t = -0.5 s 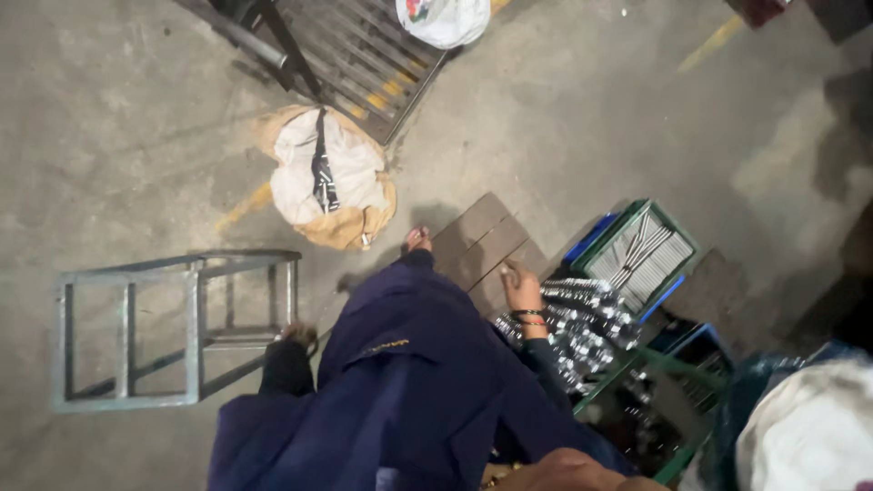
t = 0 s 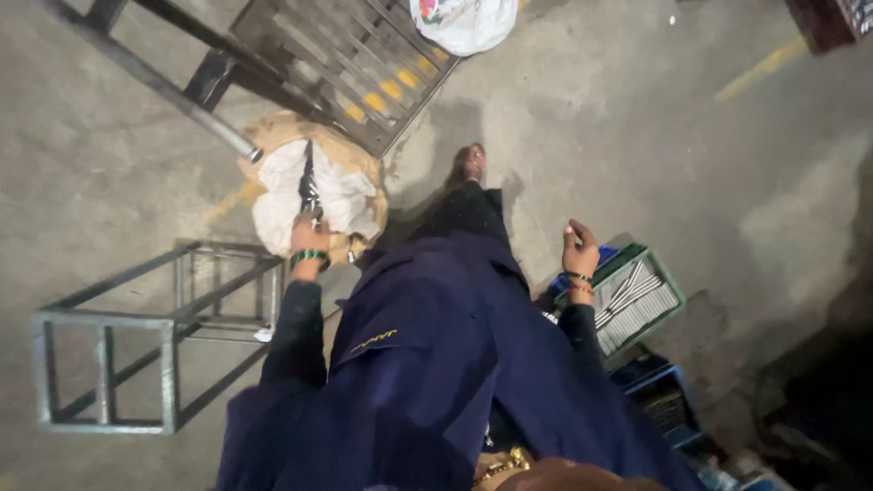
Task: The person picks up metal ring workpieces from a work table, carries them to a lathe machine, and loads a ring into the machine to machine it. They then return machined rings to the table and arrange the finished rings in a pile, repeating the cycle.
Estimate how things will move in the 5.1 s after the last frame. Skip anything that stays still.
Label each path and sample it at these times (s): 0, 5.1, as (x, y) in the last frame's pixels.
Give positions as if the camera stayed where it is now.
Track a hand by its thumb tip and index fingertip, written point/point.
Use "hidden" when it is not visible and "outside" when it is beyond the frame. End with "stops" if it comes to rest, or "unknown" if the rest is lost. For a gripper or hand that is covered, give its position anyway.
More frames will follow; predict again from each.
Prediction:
left hand: (334, 209)/(324, 205) (454, 110)/(446, 125)

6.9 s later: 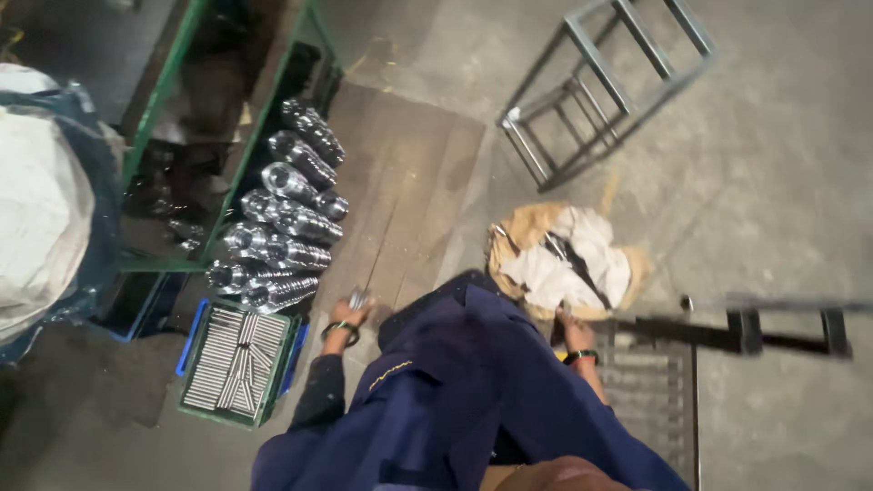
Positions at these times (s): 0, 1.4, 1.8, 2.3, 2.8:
dull steel ring blank: (359, 299) outside outside outside outside
dull steel ring blank: (356, 299) outside outside outside outside
dull steel ring blank: (353, 300) outside outside outside outside
left hand: (372, 287)/(365, 299) outside outside outside outside
right hand: (556, 298)/(553, 312) outside outside outside outside

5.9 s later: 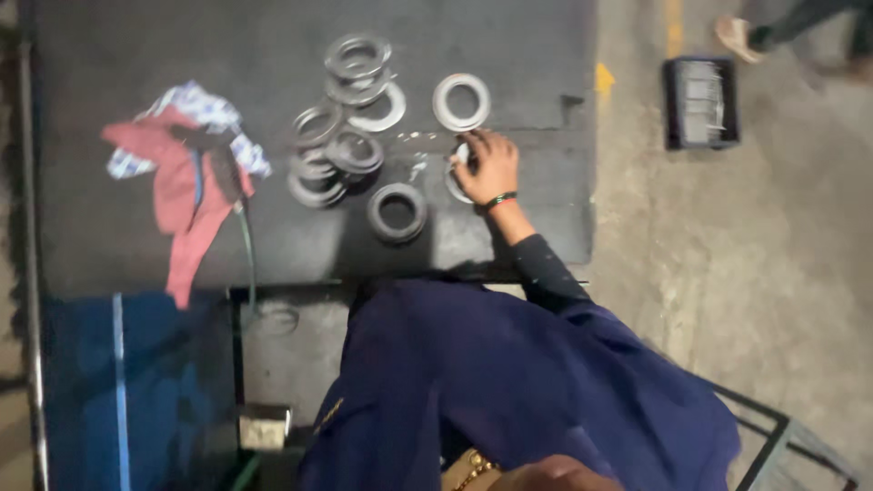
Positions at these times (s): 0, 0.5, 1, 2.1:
dull steel ring blank: (471, 172) (472, 167) (470, 155) (469, 151)
right hand: (451, 158)/(464, 132) (451, 154)/(462, 129) (453, 143)/(464, 120) (457, 132)/(463, 115)

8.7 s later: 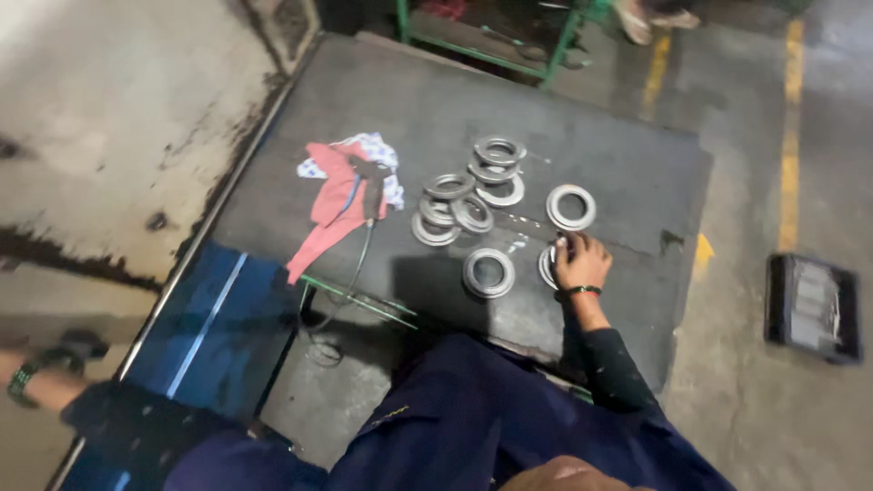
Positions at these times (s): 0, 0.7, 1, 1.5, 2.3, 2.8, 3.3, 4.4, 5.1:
dull steel ring blank: (563, 265) (578, 258) (572, 313) (315, 347) (153, 340) (168, 351) (188, 324) outside outside
cream sliding lathe door: (55, 341) outside outside outside outside outside outside outside outside
left hand: outside outside outside/(8, 288) (20, 309)/(76, 325) outside outside unknown
right hand: (558, 242)/(567, 230) (581, 243)/(592, 238) (562, 293)/(567, 297) (318, 362)/(320, 343) (182, 341)/(165, 332) (195, 352)/(178, 344) (207, 330)/(199, 323) outside outside

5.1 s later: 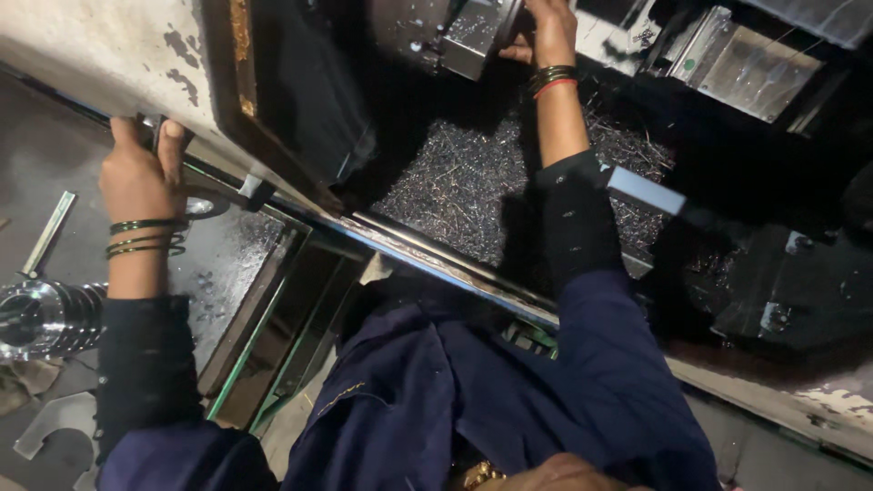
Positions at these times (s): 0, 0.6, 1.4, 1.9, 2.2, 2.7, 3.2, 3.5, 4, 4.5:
shiny machined ring: (202, 206) (202, 206) hidden hidden hidden hidden (141, 363) outside (49, 298) (50, 305)
cream sliding lathe door: (109, 68) (123, 74) (374, 119) (502, 182) (492, 199) (417, 223) stops
left hand: (171, 129)/(140, 133) (193, 107)/(160, 104) (434, 208)/(397, 187) (592, 277)/(554, 262) (594, 274)/(554, 249) (431, 318)/(427, 297) (196, 327)/(185, 313) outside (69, 303)/(82, 272) (66, 316)/(53, 303)
right hand: outside (523, 21)/(536, 43) unknown

